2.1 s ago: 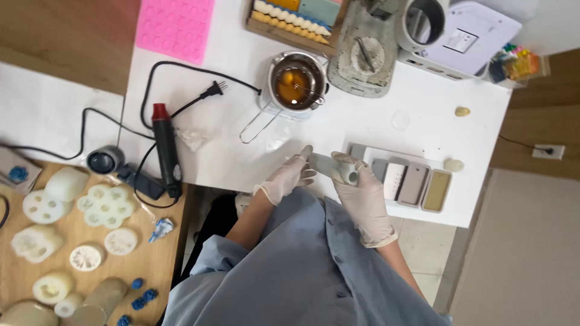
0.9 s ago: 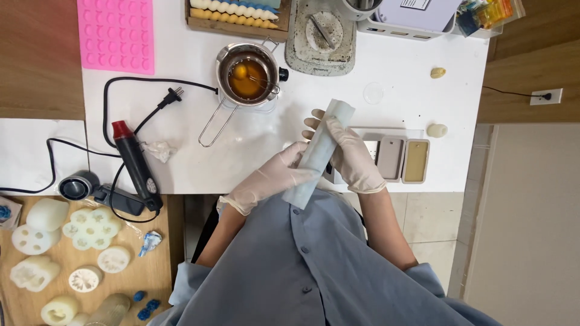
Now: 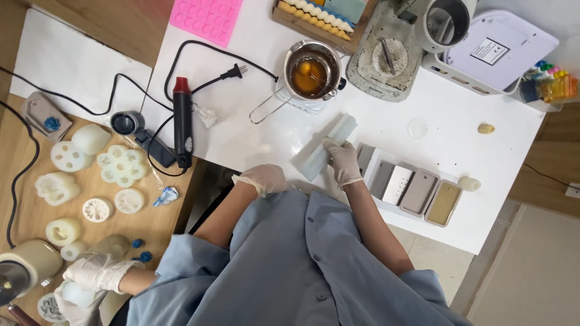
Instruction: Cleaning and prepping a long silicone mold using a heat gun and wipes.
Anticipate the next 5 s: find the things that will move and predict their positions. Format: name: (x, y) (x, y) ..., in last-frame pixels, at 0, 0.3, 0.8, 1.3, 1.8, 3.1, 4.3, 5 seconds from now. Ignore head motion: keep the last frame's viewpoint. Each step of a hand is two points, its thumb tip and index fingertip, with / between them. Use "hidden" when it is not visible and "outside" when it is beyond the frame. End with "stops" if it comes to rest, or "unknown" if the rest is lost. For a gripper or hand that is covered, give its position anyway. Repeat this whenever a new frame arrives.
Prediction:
long pale-blue silicone mold: (326, 148) (330, 135) stops
black heat gun with red nozzle: (182, 122) (185, 123) (154, 122) (208, 117) (295, 125) (367, 203) (364, 195) (356, 190)
left hand: (278, 184)/(273, 185) (193, 134)/(174, 134) (180, 115)/(165, 114) (235, 154)/(192, 113) (273, 147)/(250, 125) (227, 217)/(224, 218) (289, 160)/(297, 141) (293, 166)/(299, 143)
right hand: (326, 140)/(330, 138) (327, 130)/(342, 129) (331, 141)/(348, 125) (219, 218)/(247, 133) (275, 165)/(297, 122) (336, 205)/(324, 205) (331, 195)/(316, 199) (337, 193)/(321, 193)

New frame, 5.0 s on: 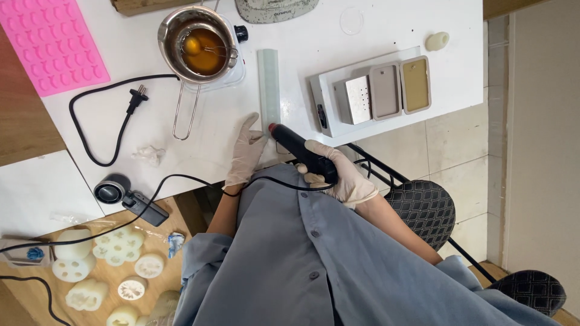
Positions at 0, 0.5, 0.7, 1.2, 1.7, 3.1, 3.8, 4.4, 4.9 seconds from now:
black heat gun with red nozzle: (303, 152) (302, 136) (303, 111) (298, 102) (294, 99) (310, 99) (302, 146) (220, 159) (175, 137)
left hand: (266, 139)/(255, 115) (269, 140)/(258, 117) (269, 141)/(262, 120) (269, 140)/(264, 121) (268, 140)/(265, 125) (268, 140)/(266, 127) (236, 143)/(237, 138) (168, 163)/(160, 165) (197, 208)/(199, 216)
right hand: (311, 143)/(299, 152) (313, 124)/(303, 134) (315, 97)/(305, 107) (309, 89)/(300, 98) (307, 86)/(298, 92) (318, 82)/(303, 95) (313, 145)/(300, 142) (230, 155)/(225, 152) (199, 159)/(202, 139)

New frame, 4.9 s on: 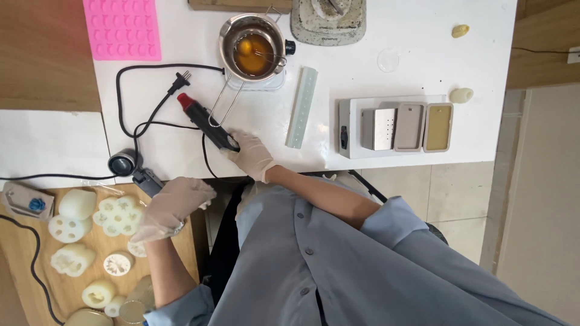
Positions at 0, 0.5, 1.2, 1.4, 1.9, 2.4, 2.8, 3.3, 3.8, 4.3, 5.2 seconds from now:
long pale-blue silicone mold: (302, 108) (302, 108) (307, 97) (311, 105) (347, 94) (356, 95) (356, 96) (360, 83) (346, 78) (332, 80) (344, 71)
black heat gun with red nozzle: (208, 123) (233, 127) stops
crumpled white wipe: hidden (288, 141) (361, 149) (366, 136) (392, 33) (376, 66) (368, 102) (359, 117) (353, 132) (358, 143) (402, 147)
left hand: (209, 194)/(208, 202) (290, 144)/(281, 138) (307, 110)/(296, 97) (322, 107)/(312, 94) (336, 61)/(353, 91) (348, 57)/(367, 72) (352, 60)/(365, 44) (357, 41)/(365, 28) (336, 25)/(358, 26) (315, 36)/(335, 37) (330, 28)/(353, 16)
right hand: (222, 149)/(228, 132) (301, 123)/(279, 131) (366, 138)/(356, 124) (372, 119)/(361, 110) (389, 30)/(403, 0) (370, 67)/(375, 51) (361, 106)/(368, 88) (355, 118)/(358, 99) (350, 136)/(351, 117) (359, 143)/(359, 128) (386, 146)/(393, 141)

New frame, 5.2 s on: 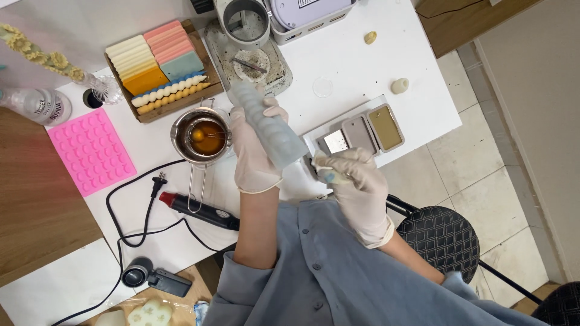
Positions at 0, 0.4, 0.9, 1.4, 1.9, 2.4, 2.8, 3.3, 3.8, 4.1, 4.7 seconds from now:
long pale-blue silicone mold: (268, 127) (277, 134) (247, 105) (227, 108) (221, 110) (199, 122) (190, 125) (202, 111) (229, 89) (245, 93) (227, 99)
crumpled white wipe: (330, 173) (304, 171) (346, 174) (338, 147) (324, 149) (306, 161) (327, 151) (320, 149) (321, 144) (318, 149) (333, 153)
left hand: (241, 102)/(256, 85) (250, 116)/(269, 94) (205, 87)/(214, 53) (184, 100)/(176, 62) (186, 106)/(174, 72) (162, 134)/(176, 96) (150, 158)/(156, 101) (173, 138)/(185, 84) (210, 106)/(287, 115) (218, 95)/(288, 112) (193, 108)/(220, 61)
right hand: (316, 178)/(318, 172) (306, 172)/(303, 163) (338, 165)/(340, 160) (346, 141)/(343, 116) (315, 153)/(323, 134) (297, 165)/(307, 160) (319, 155)/(333, 133) (301, 152)/(301, 153) (309, 147)/(309, 154) (305, 153)/(307, 156) (316, 154)/(305, 138)

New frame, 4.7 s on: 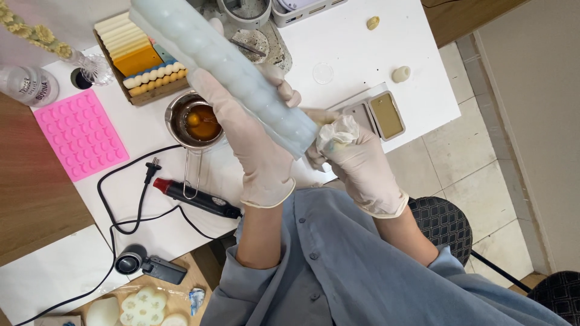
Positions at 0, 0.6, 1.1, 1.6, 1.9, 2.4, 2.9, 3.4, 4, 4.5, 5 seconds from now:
long pale-blue silicone mold: (227, 72) (226, 75) (236, 70) (238, 73) (228, 70) (242, 77) (237, 82) (230, 89) (221, 91) (236, 69) (292, 89)
crumpled white wipe: (336, 134) (316, 141) (319, 135) (319, 142) (308, 148) (324, 137) (330, 132) (314, 142) (306, 146) (321, 139) (344, 136)
left hand: (190, 80)/(219, 31) (199, 91)/(257, 81) (224, 82)/(284, 88) (222, 82)/(285, 90) (207, 89)/(276, 91) (215, 90)/(286, 99) (212, 88)/(277, 91) (200, 91)/(270, 98) (207, 108)/(266, 93) (247, 118)/(309, 95) (267, 111)/(331, 115)
right hand: (319, 134)/(307, 118) (303, 143)/(301, 138) (305, 145)/(315, 141) (307, 149)/(311, 133) (296, 155)/(300, 134) (308, 154)/(315, 154) (317, 138)/(306, 126) (300, 146)/(291, 139) (291, 155)/(287, 120) (298, 142)/(297, 105) (331, 141)/(320, 123)

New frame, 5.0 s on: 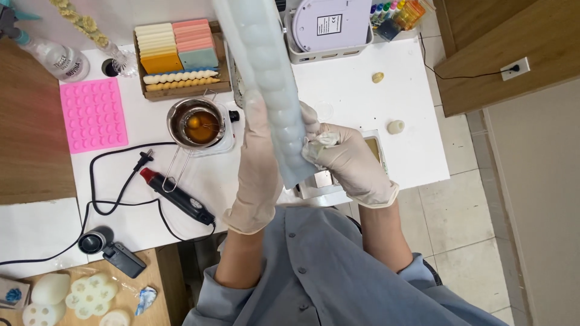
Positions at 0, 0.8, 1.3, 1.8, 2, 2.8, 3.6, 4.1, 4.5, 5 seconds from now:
long pale-blue silicone mold: (270, 86) (314, 92) (300, 98) (275, 99) (264, 100) (264, 100) (290, 114) (281, 107) (298, 138) (316, 144)
crumpled white wipe: (319, 148) (331, 155) (325, 160) (318, 137) (329, 130) (311, 138) (330, 148) (324, 152) (325, 124) (338, 109)
left hand: (247, 98)/(301, 115) (292, 106)/(322, 106) (275, 108)/(312, 103) (254, 103)/(292, 96) (242, 103)/(278, 94) (249, 104)/(287, 106) (324, 129)/(303, 105) (319, 120)/(302, 99) (338, 154)/(319, 130) (345, 156)/(332, 141)
right hand: (306, 148)/(301, 135) (320, 157)/(309, 114) (312, 157)/(305, 123) (321, 130)/(307, 126) (328, 127)/(328, 115) (304, 148)/(309, 133) (329, 121)/(331, 137) (326, 124)/(324, 144) (348, 83)/(332, 113) (359, 79)/(348, 97)

